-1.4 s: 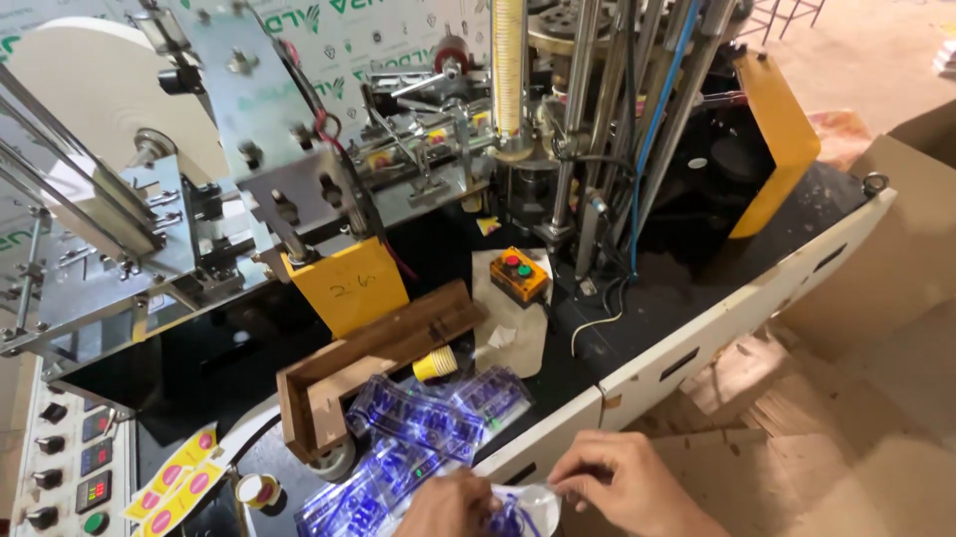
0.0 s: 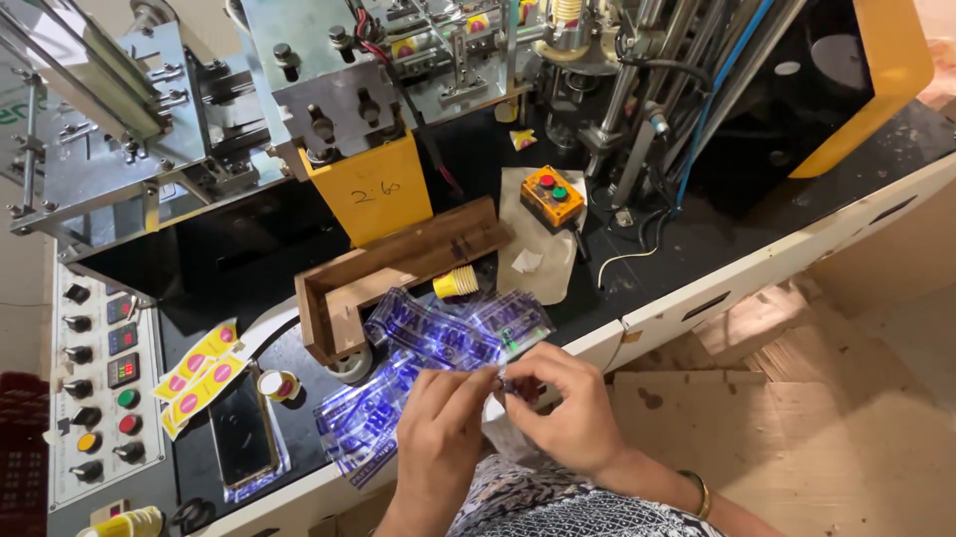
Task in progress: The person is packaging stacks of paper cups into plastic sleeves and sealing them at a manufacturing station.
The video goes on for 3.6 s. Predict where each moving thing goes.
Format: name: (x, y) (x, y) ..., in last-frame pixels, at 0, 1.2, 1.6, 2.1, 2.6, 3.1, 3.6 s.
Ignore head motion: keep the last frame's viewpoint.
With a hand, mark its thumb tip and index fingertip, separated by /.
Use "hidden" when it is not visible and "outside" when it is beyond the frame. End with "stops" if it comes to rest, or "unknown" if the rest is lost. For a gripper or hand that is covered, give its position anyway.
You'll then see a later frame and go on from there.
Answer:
stack of paper cups in a plastic sleeve: (508, 421) (492, 390) (494, 429) (486, 413) (478, 400) (433, 376) outside
left hand: (487, 387)/(487, 366) (492, 393)/(495, 402) (485, 396)/(492, 399) (491, 404)/(481, 383) (460, 379)/(457, 370) (445, 393)/(428, 364) outside
right hand: (505, 397)/(506, 379) (507, 380)/(502, 370) (509, 414)/(502, 398) (509, 403)/(504, 381) (506, 386)/(502, 381) (444, 362)/(439, 355) (426, 397)/(420, 396)

